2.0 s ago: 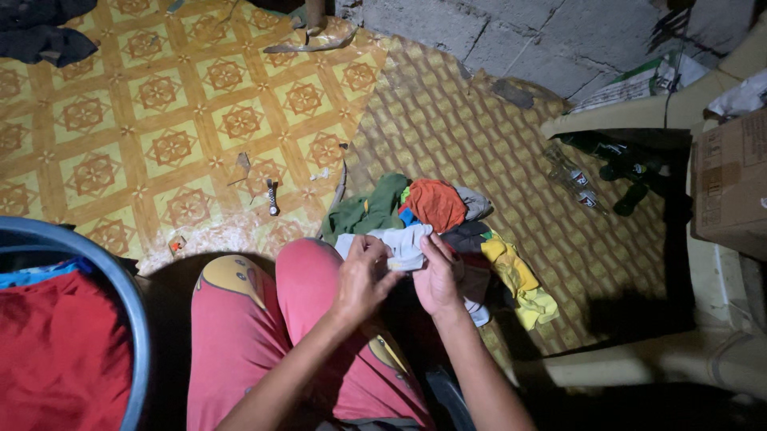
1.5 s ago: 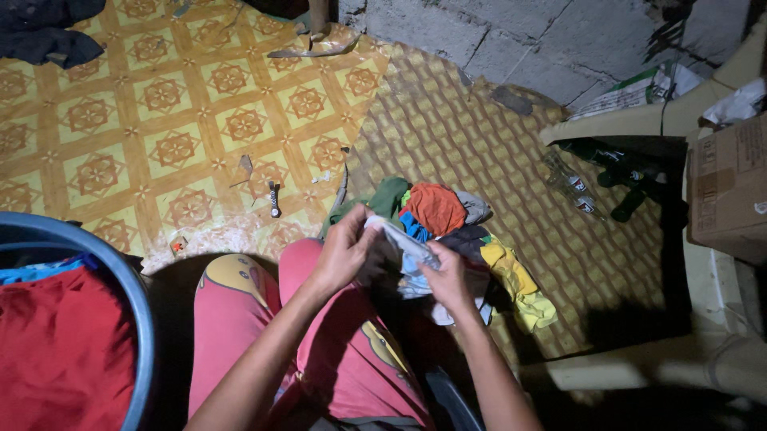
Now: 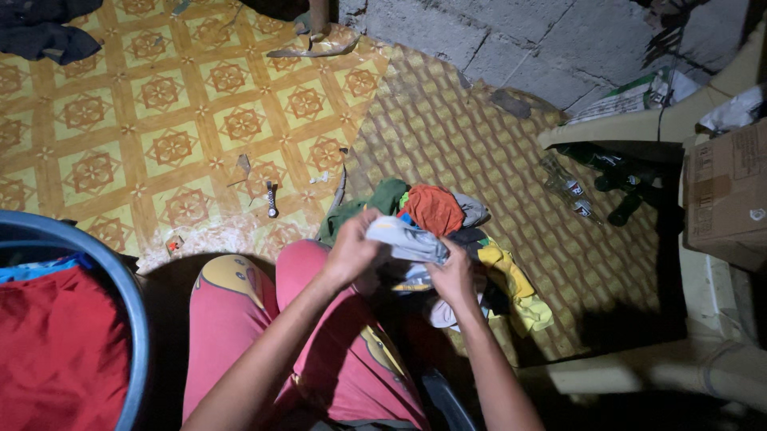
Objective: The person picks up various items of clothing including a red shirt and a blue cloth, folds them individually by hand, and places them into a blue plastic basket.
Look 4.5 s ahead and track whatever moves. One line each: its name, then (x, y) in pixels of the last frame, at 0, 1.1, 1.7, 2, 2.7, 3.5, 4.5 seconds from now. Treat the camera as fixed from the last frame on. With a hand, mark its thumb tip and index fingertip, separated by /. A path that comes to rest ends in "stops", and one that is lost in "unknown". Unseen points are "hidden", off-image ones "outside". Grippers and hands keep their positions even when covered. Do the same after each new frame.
grey Batman print shirt: (405, 248) (410, 254) (392, 264) (392, 275) (405, 260) (429, 251) (425, 265)
left hand: (387, 239)/(388, 232) (386, 263)/(386, 240) (380, 248)/(390, 244) (383, 254)/(401, 254) (391, 281)/(393, 247) (358, 217)/(362, 208) (371, 228)/(375, 214)
right hand: (426, 263)/(427, 240) (432, 259)/(428, 236) (411, 267)/(405, 250) (426, 264)/(418, 259) (454, 247)/(453, 242) (523, 249)/(533, 247) (461, 264)/(466, 246)

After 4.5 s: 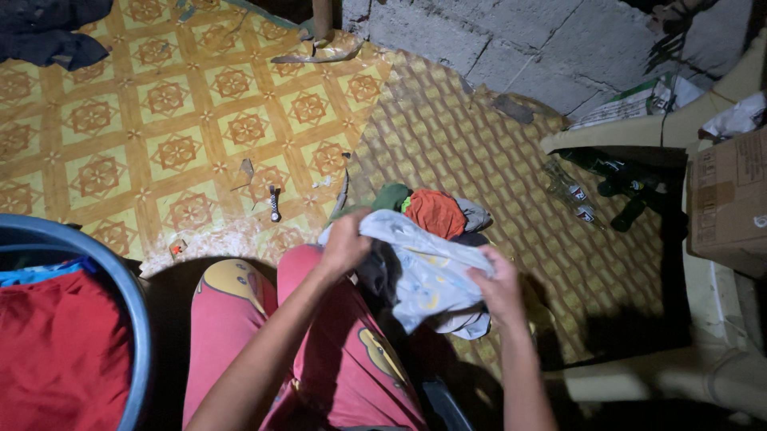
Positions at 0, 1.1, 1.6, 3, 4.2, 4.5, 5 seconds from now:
grey Batman print shirt: (427, 269) (406, 259) (405, 259) (407, 273) (412, 259) (426, 262) (417, 265)
left hand: (373, 233)/(376, 218) (390, 238)/(394, 222) (372, 237)/(379, 220) (393, 268)/(401, 259) (391, 263)/(399, 252) (345, 212)/(354, 220) (313, 200)/(327, 201)
right hand: (462, 269)/(468, 250) (418, 276)/(417, 263) (416, 278)/(415, 252) (435, 261)/(424, 242) (473, 247)/(477, 242) (528, 245)/(532, 247) (525, 278)/(531, 273)

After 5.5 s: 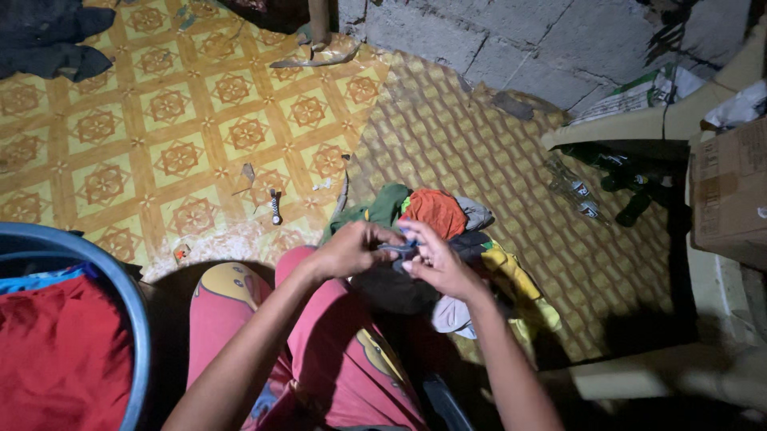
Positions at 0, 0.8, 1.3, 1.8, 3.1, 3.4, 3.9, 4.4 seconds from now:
grey Batman print shirt: (395, 273) (458, 235) (396, 201) (399, 193) (383, 189) (377, 191) (390, 189) (378, 198)
left hand: (394, 259)/(401, 251) (341, 245)/(345, 234) (273, 134)/(265, 149) (256, 128)/(273, 121) (208, 114)/(201, 100) (230, 102)/(230, 81) (265, 109)/(261, 92) (259, 124)/(251, 111)
right hand: (409, 269)/(406, 234) (630, 161)/(629, 167) (554, 209)/(556, 198) (556, 209)/(555, 199) (552, 202)/(563, 195) (544, 213)/(545, 198) (532, 217)/(543, 193) (510, 218)/(510, 202)

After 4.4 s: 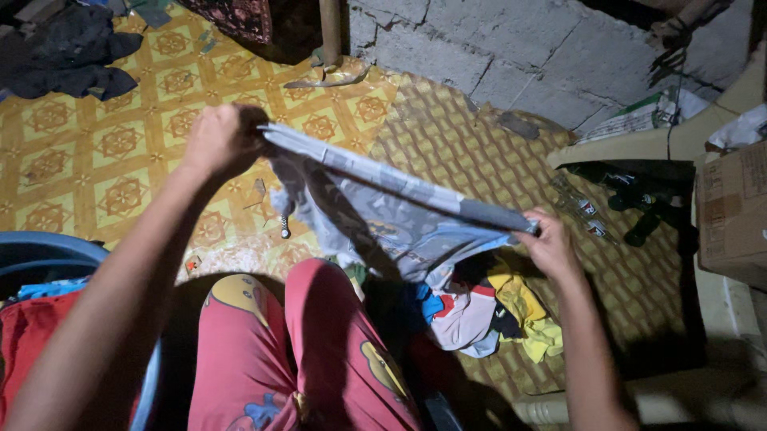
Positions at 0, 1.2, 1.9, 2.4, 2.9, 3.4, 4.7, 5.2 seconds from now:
grey Batman print shirt: (383, 213) (232, 350) (213, 343) (238, 354) (248, 342) (238, 333) (205, 310) (139, 193)
left hand: (273, 141)/(266, 129) (80, 403)/(87, 348) outside outside outside outside/(137, 421) outside outside
right hand: (514, 236)/(515, 219) outside (403, 329)/(409, 312) (483, 374)/(477, 365) (464, 370)/(458, 368) (383, 243)/(377, 259) (387, 197)/(384, 195) (412, 89)/(418, 71)

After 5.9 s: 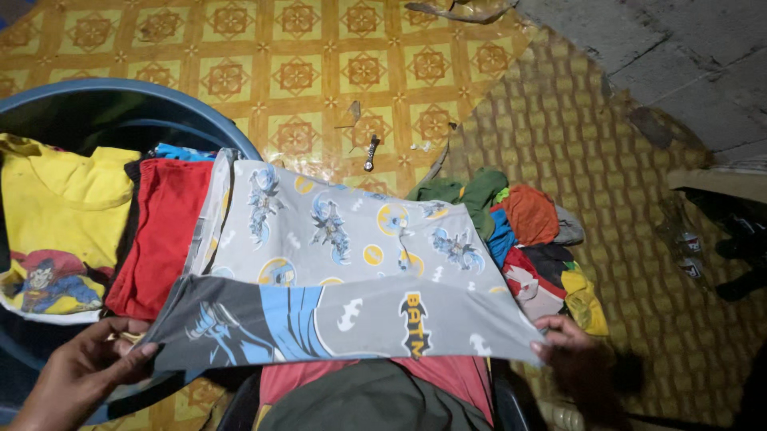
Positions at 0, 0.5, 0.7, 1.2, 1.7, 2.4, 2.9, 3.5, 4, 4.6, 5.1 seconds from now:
grey Batman print shirt: (342, 269) (355, 256) (351, 202) (354, 109) (353, 268) (348, 269) (344, 273) (352, 275) (357, 277) (353, 281) (349, 281)
left hand: (143, 355)/(140, 334) (132, 280)/(127, 261) (107, 147)/(88, 127) (88, 80)/(76, 54) (151, 334)/(145, 314) (347, 285)/(340, 270) (418, 261)/(410, 245) (344, 256)/(354, 239) (289, 190)/(292, 181) (250, 195)/(240, 179) (216, 179)/(220, 183)
right hand: (534, 348)/(544, 350) (575, 309)/(580, 296) (623, 202)/(629, 185) (664, 120)/(681, 102) (540, 361)/(545, 345) (481, 257)/(486, 242) (476, 259)/(484, 251) (500, 267)/(500, 267) (484, 211)/(479, 217) (445, 200)/(435, 217) (431, 190)/(436, 189)

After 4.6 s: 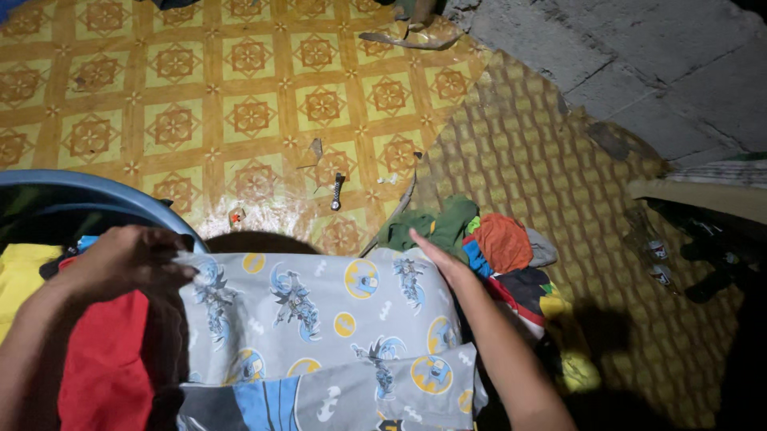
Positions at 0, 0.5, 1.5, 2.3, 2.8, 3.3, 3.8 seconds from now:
grey Batman print shirt: (324, 341) (319, 341) (325, 348) (328, 364) (326, 356) (328, 356) (329, 368)
left hand: (196, 272)/(184, 252) (155, 255)/(162, 256) (131, 355)/(140, 332) (160, 415)/(168, 389) (408, 369)/(396, 339) (417, 338)/(399, 306) (249, 371)/(217, 348)
right hand: (413, 236)/(405, 252) (398, 226)/(403, 224) (518, 319)/(524, 295) (510, 365)/(506, 347) (479, 347)/(489, 335) (482, 331)/(492, 308) (407, 362)/(410, 318)

